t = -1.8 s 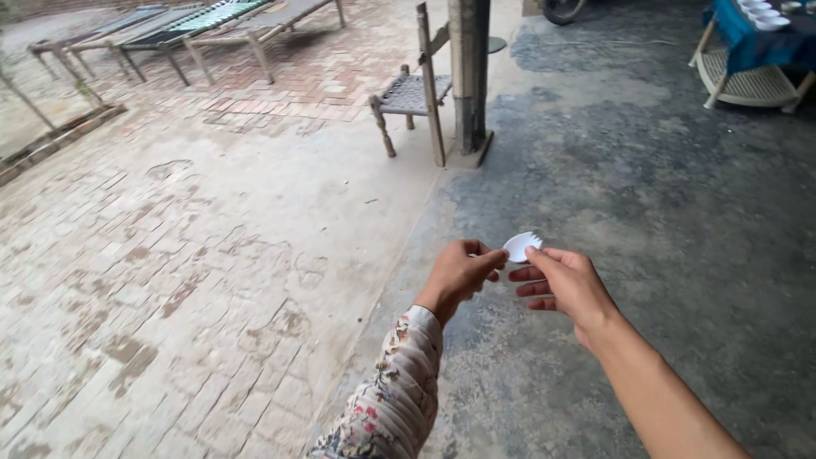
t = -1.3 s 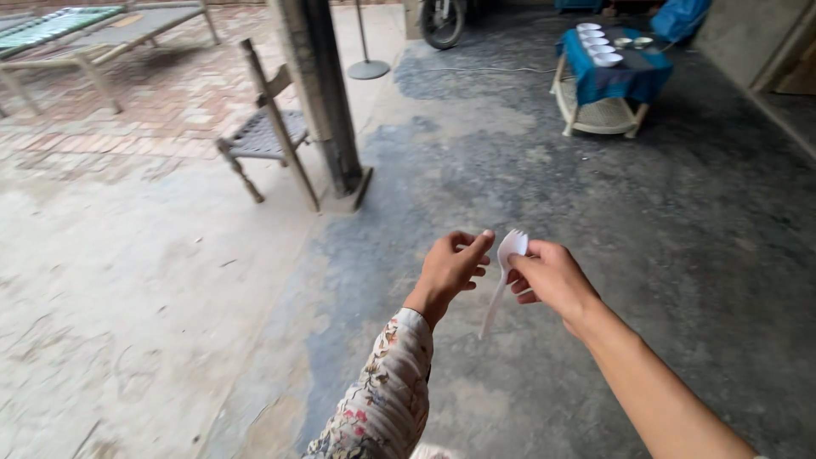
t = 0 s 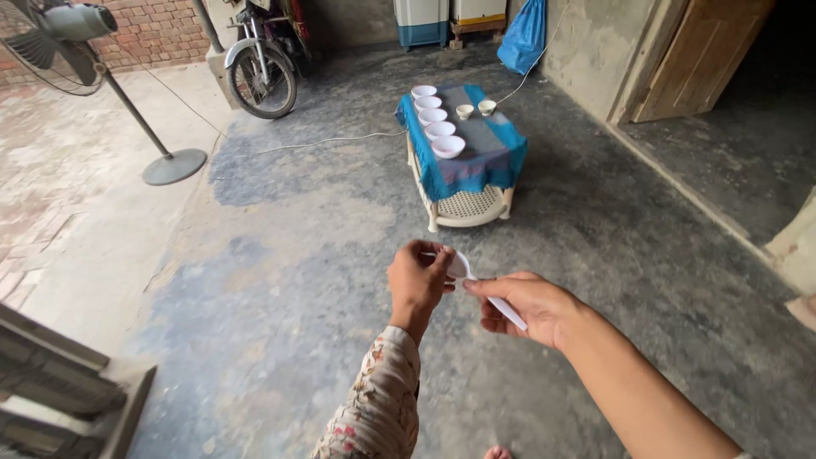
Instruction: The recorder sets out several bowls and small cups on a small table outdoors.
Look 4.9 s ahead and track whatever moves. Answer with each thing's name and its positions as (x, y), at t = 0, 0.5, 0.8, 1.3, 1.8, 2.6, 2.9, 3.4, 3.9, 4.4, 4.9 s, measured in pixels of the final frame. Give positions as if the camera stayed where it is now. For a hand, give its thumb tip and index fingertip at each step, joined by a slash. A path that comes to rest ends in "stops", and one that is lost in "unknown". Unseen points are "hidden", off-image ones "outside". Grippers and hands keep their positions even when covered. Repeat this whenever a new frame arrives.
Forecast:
white plastic spork: (483, 288) (506, 148) (507, 97) (531, 58) (521, 39) (442, 5) outside (393, 14) (342, 31) (310, 65) (307, 93)
left hand: (450, 248)/(443, 252) (484, 125)/(480, 132) (487, 85)/(484, 91) (510, 59)/(508, 66) (497, 55)/(497, 59) (424, 34)/(421, 40) (414, 39)/(409, 42) (390, 64)/(387, 69) (355, 77)/(355, 82) (346, 106)/(347, 112) (342, 124)/(345, 137)
right hand: (471, 282)/(477, 296) (507, 137)/(518, 150) (519, 89)/(527, 99) (547, 49)/(557, 59) (541, 27)/(540, 34) (441, 11)/(441, 16) (409, 11)/(410, 15) (374, 27)/(374, 30) (324, 43)/(323, 46) (289, 91)/(288, 94) (290, 119)/(289, 121)

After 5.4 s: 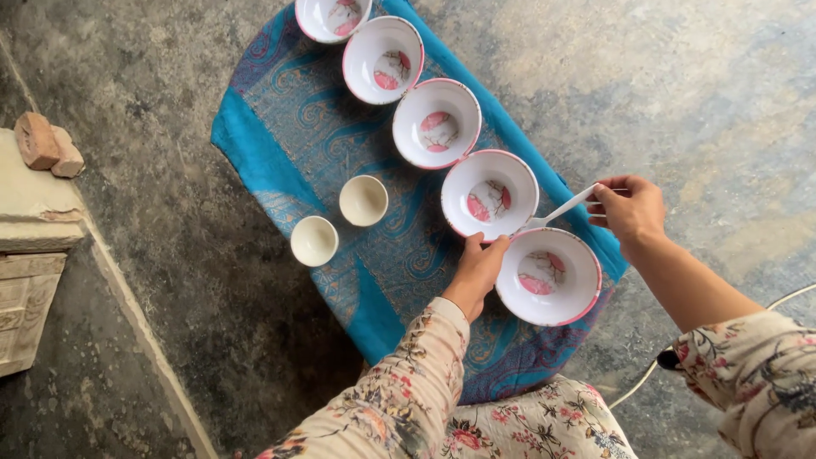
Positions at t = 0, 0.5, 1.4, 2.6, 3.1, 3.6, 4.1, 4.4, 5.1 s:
white plastic spork: (555, 213) (696, 300) (696, 300) (696, 300) hidden hidden hidden hidden hidden
left hand: (504, 237)/(480, 233) (506, 251)/(495, 233) (515, 249)/(517, 241) outside outside outside outside outside outside
right hand: (600, 185)/(598, 185) (602, 205)/(607, 206) (593, 293)/(585, 286) (68, 72)/(147, 41) outside outside outside outside outside

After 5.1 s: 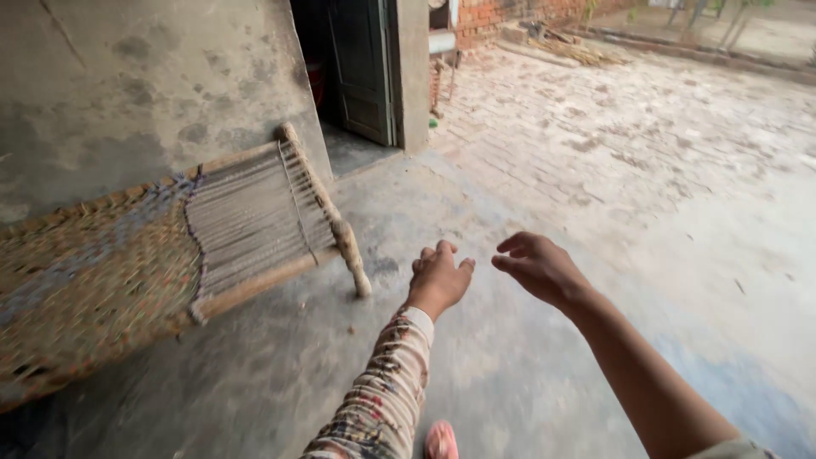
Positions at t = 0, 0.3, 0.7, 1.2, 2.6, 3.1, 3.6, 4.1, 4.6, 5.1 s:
left hand: (473, 262)/(451, 249) (459, 162)/(444, 156) (444, 115)/(430, 113) (412, 80)/(401, 83) (313, 24)/(303, 27) (274, 22)/(263, 25) (210, 8)/(196, 12) (100, 20)/(83, 25) outside outside
right hand: (495, 260)/(503, 250) (462, 166)/(469, 164) (450, 108)/(454, 110) (417, 77)/(418, 78) (319, 20)/(317, 20) (276, 17)/(272, 19) (213, 4)/(208, 6) (108, 14)/(99, 17) outside outside

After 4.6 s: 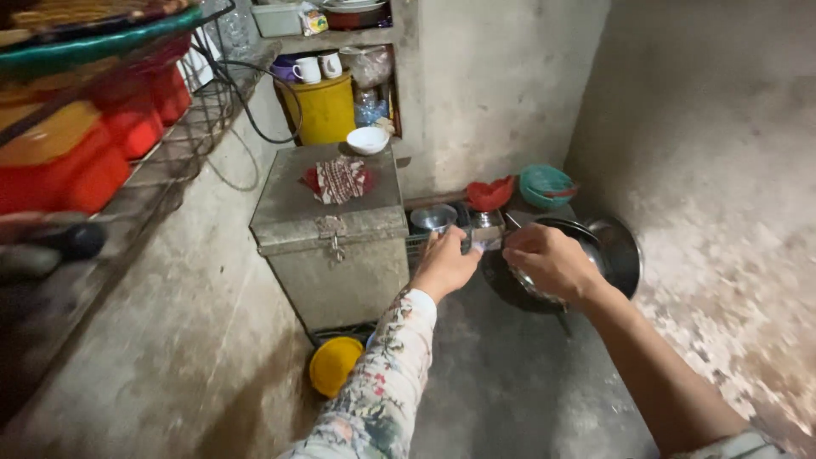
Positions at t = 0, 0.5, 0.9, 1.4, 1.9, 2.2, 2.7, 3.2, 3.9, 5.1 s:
white plastic spork: hidden hidden hidden hidden hidden hidden outside outside outside (452, 147)
left hand: (479, 249)/(460, 235) (372, 130)/(362, 122) (331, 84)/(321, 78) (293, 42)/(286, 34) (263, 12)/(257, 3) (265, 13)/(256, 8) (259, 5)/outside outside outside (441, 139)/(445, 144)
right hand: (510, 256)/(509, 246) (384, 132)/(387, 133) (345, 90)/(347, 89) (327, 66)/(332, 68) (317, 48)/(322, 49) (315, 49)/(314, 46) (316, 49)/(320, 48) (321, 48)/(326, 50) (329, 52)/(337, 55) (461, 137)/(455, 145)

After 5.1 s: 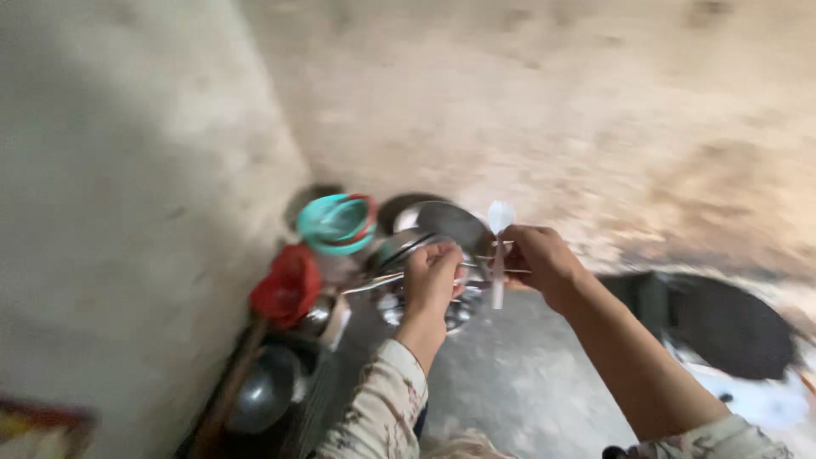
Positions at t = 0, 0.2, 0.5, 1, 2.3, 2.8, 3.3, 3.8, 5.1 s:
white plastic spork: (498, 252) (616, 263) outside outside hidden hidden hidden hidden hidden
left hand: (457, 251)/(452, 250) (599, 231)/(584, 243) outside outside outside unknown
right hand: (506, 232)/(488, 244) (633, 250)/(615, 267) outside outside unknown

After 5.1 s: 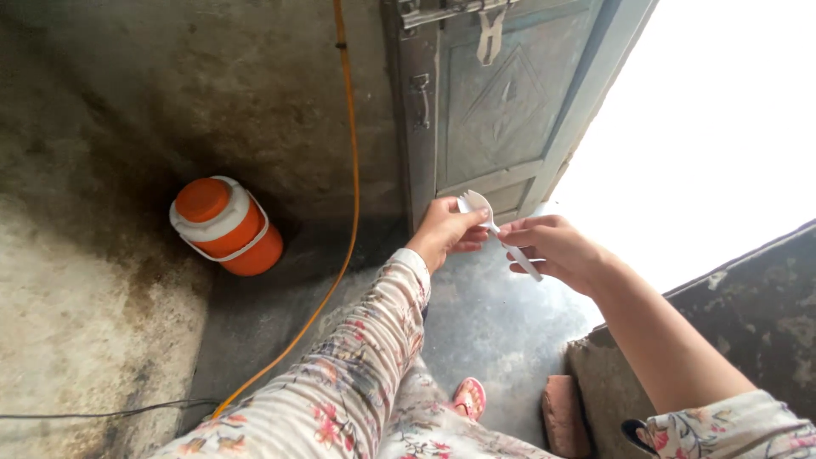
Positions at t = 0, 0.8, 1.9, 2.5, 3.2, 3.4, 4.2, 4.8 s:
white plastic spork: (497, 233) (591, 151) outside outside outside outside hidden hidden
left hand: (485, 212)/(482, 212) (557, 137)/(564, 153) outside outside outside outside outside unknown
right hand: (503, 233)/(498, 239) (629, 149)/(629, 172) outside outside outside outside outside unknown

